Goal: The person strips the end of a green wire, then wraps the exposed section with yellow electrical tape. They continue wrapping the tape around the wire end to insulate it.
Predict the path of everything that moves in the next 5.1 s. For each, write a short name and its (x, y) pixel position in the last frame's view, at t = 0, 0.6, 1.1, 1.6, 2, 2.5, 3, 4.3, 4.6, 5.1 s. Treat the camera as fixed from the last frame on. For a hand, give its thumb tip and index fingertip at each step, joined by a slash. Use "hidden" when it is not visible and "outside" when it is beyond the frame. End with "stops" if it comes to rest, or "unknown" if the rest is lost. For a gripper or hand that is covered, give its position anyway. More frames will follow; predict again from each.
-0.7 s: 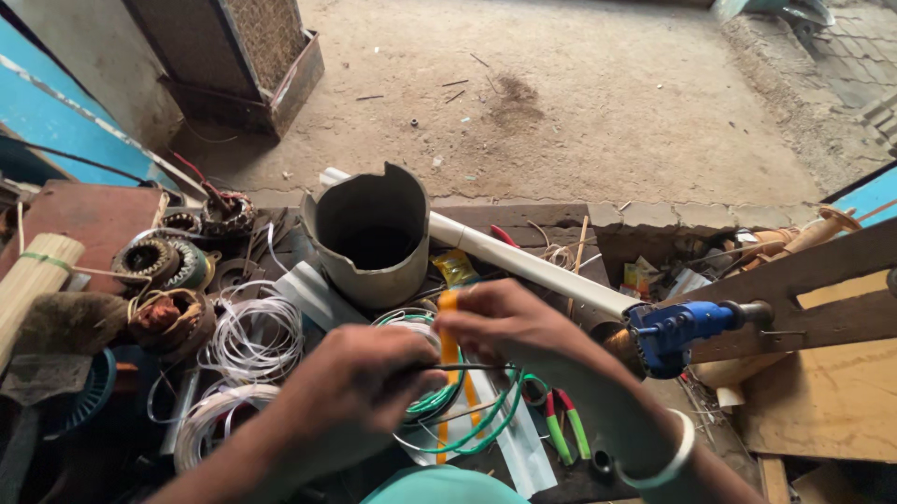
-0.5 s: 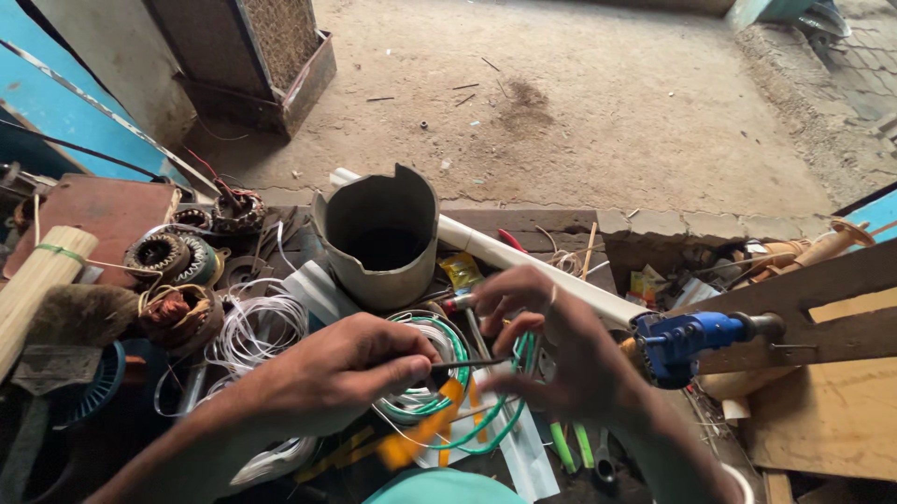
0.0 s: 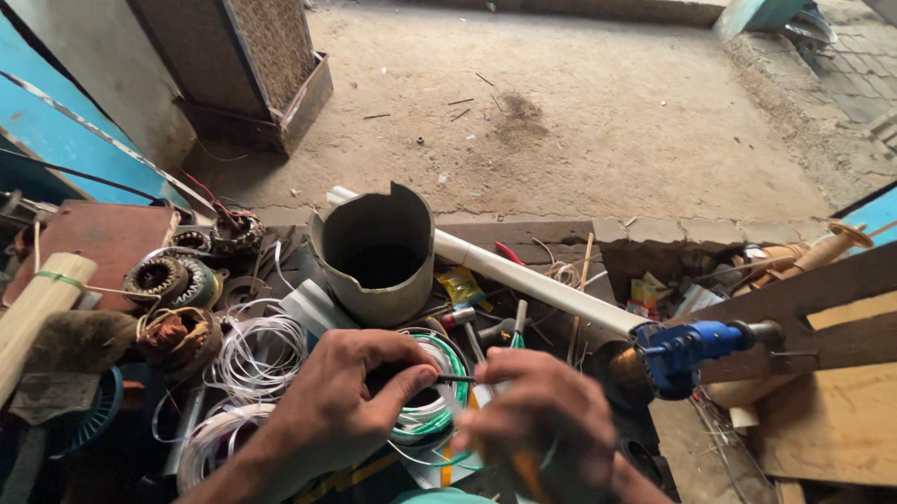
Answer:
green wire with dark end: (460, 378) (493, 406) (481, 369) (464, 384) (448, 397) (464, 388) (506, 404) (483, 419) (468, 427) (483, 409)
yellow electrical tape strip: (516, 462) (480, 360) (451, 425) (442, 435) (435, 444) (446, 454) (507, 501) hidden hidden hidden
left hand: (425, 378)/(433, 372) (437, 419)/(429, 408) (437, 388)/(441, 396) (451, 418)/(460, 420) (420, 406)/(425, 422) (428, 398)/(429, 413) (420, 371)/(429, 382) (440, 426)/(434, 409) (435, 407)/(446, 419) (434, 420)/(448, 404)
right hand: (477, 455)/(476, 421) (479, 320)/(478, 343) (613, 410)/(600, 355) (336, 443)/(320, 391) (454, 416)/(450, 384) (458, 437)/(463, 427) (518, 488)/(518, 482) (444, 402)/(454, 412) (463, 405)/(459, 379) (480, 351)/(482, 341)

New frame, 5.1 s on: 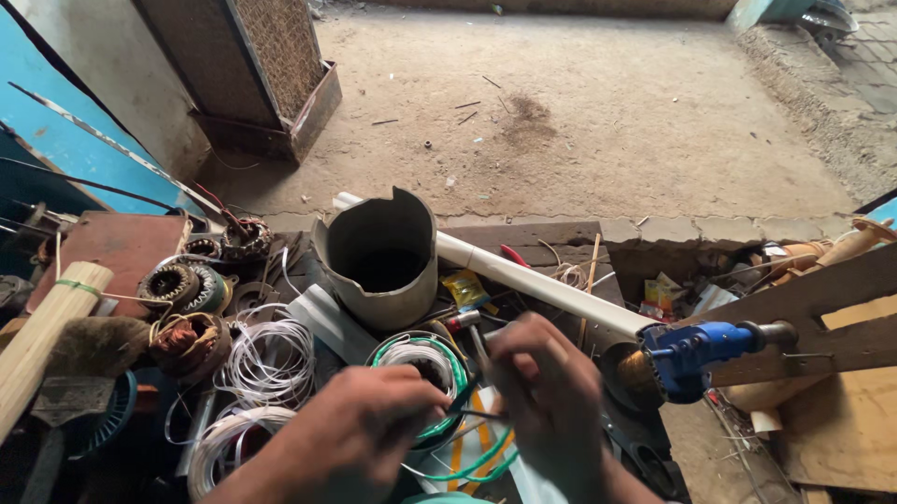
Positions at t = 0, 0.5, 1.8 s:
green wire with dark end: (479, 416) (468, 421) (450, 416)
left hand: (430, 427)/(445, 411) (433, 430)/(428, 420) (426, 418)/(439, 433)
right hand: (476, 358)/(479, 348) (459, 397)/(449, 380) (450, 431)/(453, 408)

